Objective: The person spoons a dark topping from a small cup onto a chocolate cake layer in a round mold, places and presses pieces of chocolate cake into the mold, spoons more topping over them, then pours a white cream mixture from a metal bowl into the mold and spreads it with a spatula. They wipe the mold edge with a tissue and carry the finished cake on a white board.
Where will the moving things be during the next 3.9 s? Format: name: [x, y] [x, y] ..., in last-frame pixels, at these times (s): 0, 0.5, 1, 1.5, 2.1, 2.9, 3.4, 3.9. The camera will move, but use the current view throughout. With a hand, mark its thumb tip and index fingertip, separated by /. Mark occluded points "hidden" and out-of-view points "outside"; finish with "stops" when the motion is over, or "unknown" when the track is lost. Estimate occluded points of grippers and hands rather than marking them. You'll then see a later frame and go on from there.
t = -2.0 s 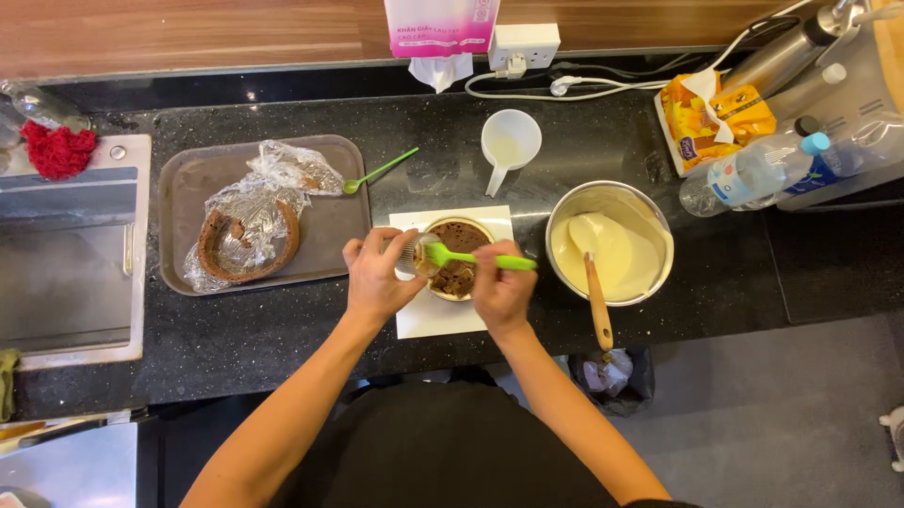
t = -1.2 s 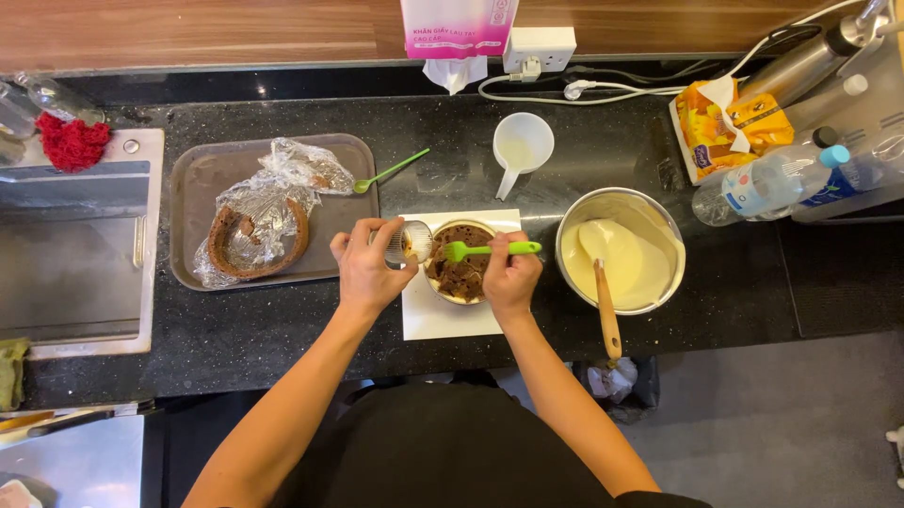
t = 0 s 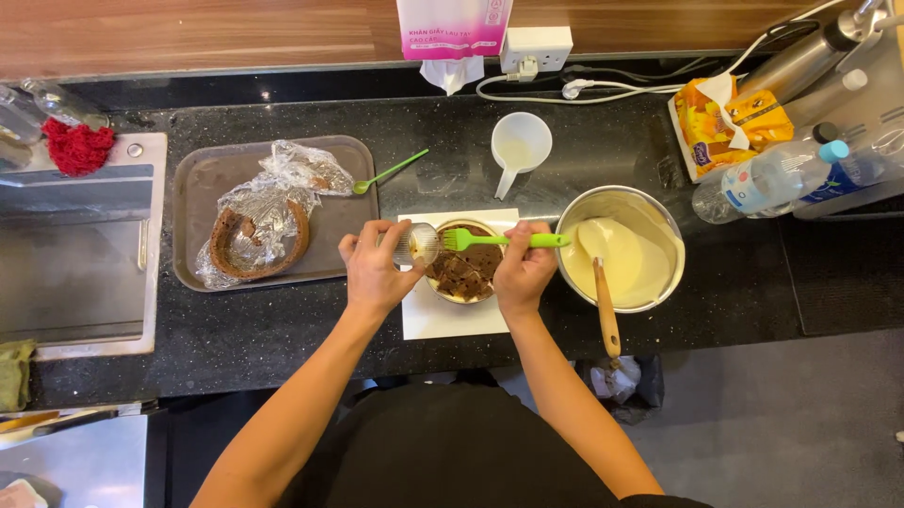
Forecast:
small clear cup: [417, 244] [422, 244] [414, 242] [423, 245] [400, 238] [422, 244] [444, 257] [434, 256]
green silicone brush: [501, 240] [490, 246] [502, 261] [476, 243] [476, 242] [508, 259] [480, 259] [512, 278]
left hand: [418, 261]/[408, 223] [424, 260]/[415, 223] [414, 257]/[407, 221] [428, 260]/[417, 222] [402, 257]/[390, 218] [424, 260]/[413, 222] [448, 271]/[439, 232] [436, 273]/[430, 233]
right hand: [517, 222]/[501, 236] [523, 229]/[503, 244] [518, 248]/[503, 262] [505, 224]/[485, 237] [487, 224]/[478, 241] [530, 240]/[515, 259] [490, 244]/[479, 258] [533, 260]/[523, 275]

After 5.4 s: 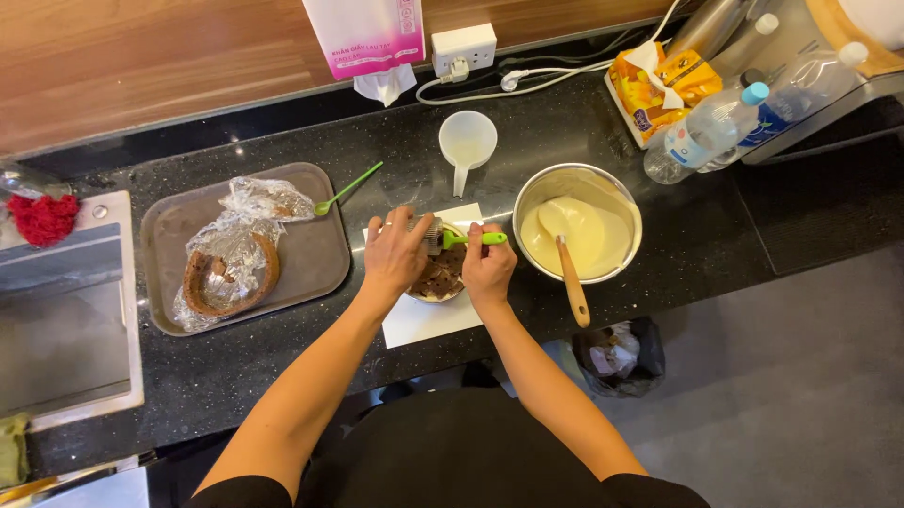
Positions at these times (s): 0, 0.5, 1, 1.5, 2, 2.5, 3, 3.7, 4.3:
small clear cup: [429, 236] [410, 261] [434, 240] [425, 269] [426, 237] [389, 244] [359, 252] [280, 244] [289, 246]
green silicone brush: [473, 240] [465, 252] [476, 237] [471, 257] [467, 235] [467, 241] [449, 243] [287, 253] [293, 248]
left hand: [417, 241]/[428, 217] [401, 270]/[408, 238] [421, 248]/[431, 222] [411, 276]/[426, 249] [409, 245]/[424, 219] [396, 269]/[381, 222] [374, 273]/[351, 231] [308, 252]/[264, 233] [505, 259]/[496, 252]
right hand: [474, 225]/[471, 240] [468, 235]/[462, 251] [478, 224]/[475, 240] [467, 239]/[467, 255] [461, 223]/[463, 240] [467, 232]/[461, 245] [456, 236]/[446, 246] [365, 312]/[369, 283] [574, 286]/[600, 285]

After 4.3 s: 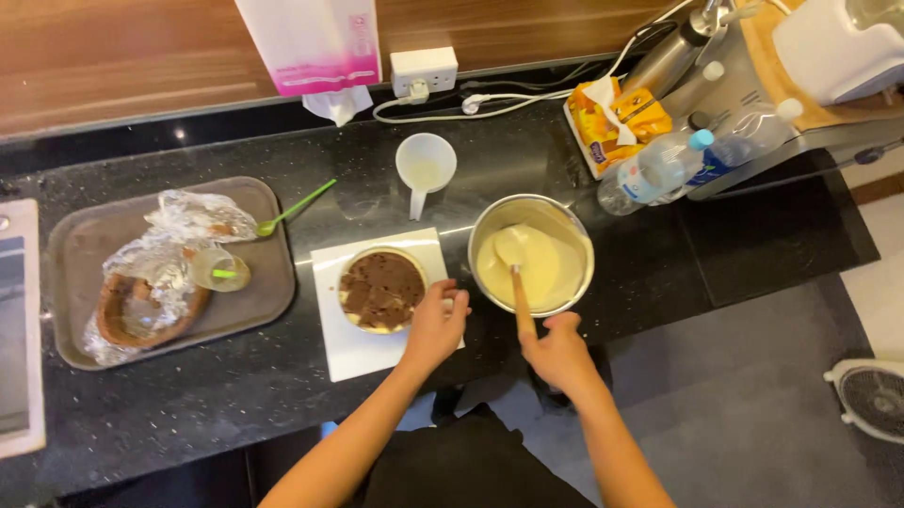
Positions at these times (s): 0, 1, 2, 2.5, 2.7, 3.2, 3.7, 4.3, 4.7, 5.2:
metal mixing bowl: [531, 255] [446, 256] [364, 279] [361, 281] [359, 278] [355, 267] [367, 271] [376, 261] [379, 254] [371, 249]
wooden-handled spatula: [520, 296] [509, 205] [410, 184] [413, 220] [420, 219] [460, 223] [462, 271] [466, 287] [466, 245] [455, 279]
left hand: [461, 295]/[452, 286] [379, 235]/[376, 264] [298, 250]/[289, 273] [304, 250]/[288, 270] [305, 250]/[289, 270] [320, 256]/[301, 279] [334, 283]/[318, 303] [345, 292]/[329, 304] [352, 301]/[335, 310] [341, 300]/[325, 309]
right hand: [528, 327]/[554, 324] [570, 234]/[576, 216] [450, 201]/[462, 193] [463, 226]/[469, 226] [481, 238]/[489, 240] [503, 270]/[522, 274] [493, 308]/[511, 306] [513, 314]/[530, 311] [496, 278]/[513, 275] [500, 302]/[510, 296]

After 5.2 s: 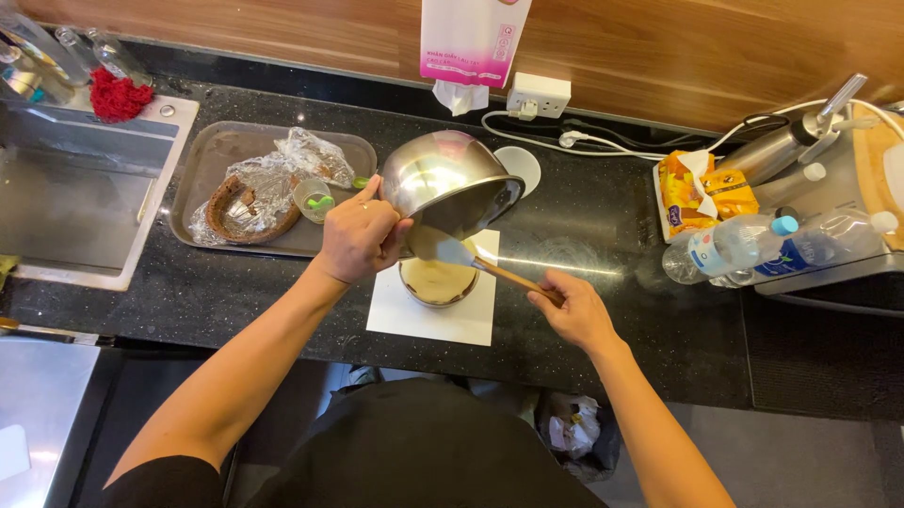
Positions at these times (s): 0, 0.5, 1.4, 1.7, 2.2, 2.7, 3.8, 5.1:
metal mixing bowl: [448, 188] [432, 186] [439, 189] [433, 184] [451, 175] [420, 182] [442, 184] [358, 149]
wooden-handled spatula: [497, 271] [499, 279] [492, 276] [504, 279] [496, 276] [486, 242] [441, 261] [485, 284]
left hand: [409, 218]/[392, 225] [382, 203]/[369, 211] [390, 205]/[379, 215] [371, 162]/[360, 183] [412, 160]/[395, 181] [372, 161]/[365, 182] [384, 194]/[386, 217] [287, 153]/[297, 182]
right hand: [533, 298]/[544, 296] [544, 306]/[561, 308] [530, 302]/[544, 298] [541, 305]/[551, 307] [536, 302]/[550, 299] [524, 287]/[543, 289] [474, 284]/[488, 296] [521, 318]/[541, 326]

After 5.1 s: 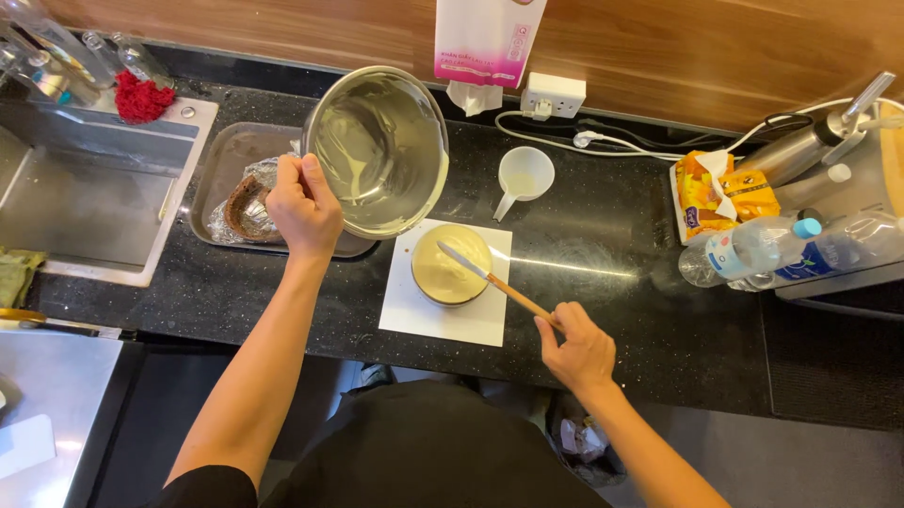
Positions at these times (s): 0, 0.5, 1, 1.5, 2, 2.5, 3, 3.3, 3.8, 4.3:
metal mixing bowl: [376, 151] [368, 152] [371, 159] [367, 156] [357, 159] [363, 161] [371, 169] [419, 170] [519, 226] [592, 263]
wooden-handled spatula: [500, 285] [491, 296] [506, 297] [495, 286] [503, 283] [482, 285] [516, 280] [489, 240] [541, 268] [567, 310]
left hand: [307, 154]/[316, 183] [290, 155]/[304, 185] [293, 161]/[306, 190] [289, 160]/[303, 190] [276, 164]/[291, 194] [283, 165]/[298, 194] [296, 172]/[310, 199] [352, 169]/[357, 193] [449, 210]/[451, 235] [534, 266]/[539, 282]
right hand: [536, 319]/[556, 328] [528, 327]/[546, 334] [551, 322]/[571, 330] [535, 311]/[555, 314] [529, 307]/[548, 322] [507, 308]/[522, 324] [548, 314]/[565, 328] [524, 280]/[536, 290] [599, 304]/[581, 286] [599, 335]/[607, 327]

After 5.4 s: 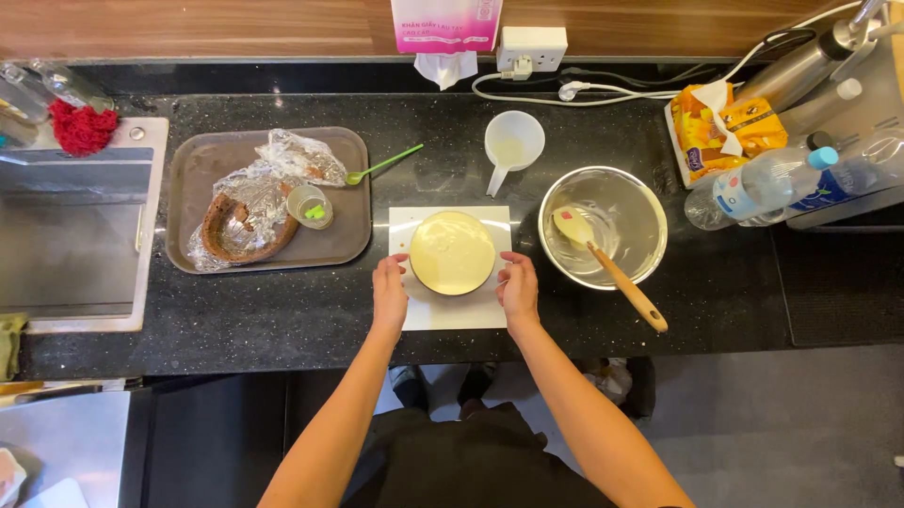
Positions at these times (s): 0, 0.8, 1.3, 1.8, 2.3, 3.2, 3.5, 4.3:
round cake mold with cake: [452, 253] [451, 255] [456, 266] [465, 276] stops
white square cake board: [451, 268] [449, 269] [453, 280] [460, 288] stops
white tissue: [445, 69] [445, 69] [445, 69] [447, 70] [391, 180] [391, 249] [380, 277] [389, 332]
left hand: [388, 259]/[407, 259] [390, 312]/[382, 308] [380, 304]/[374, 298] [354, 298]/[348, 291] [360, 306]/[358, 301] [280, 366]/[283, 357] [319, 392]/[320, 381] [410, 373]/[419, 377]
right hand: [508, 264]/[499, 255] [505, 311]/[520, 305] [501, 279]/[508, 270] [444, 78]/[440, 77] [413, 187]/[418, 180] [373, 290]/[393, 260] [373, 323]/[383, 288] [396, 368]/[404, 333]

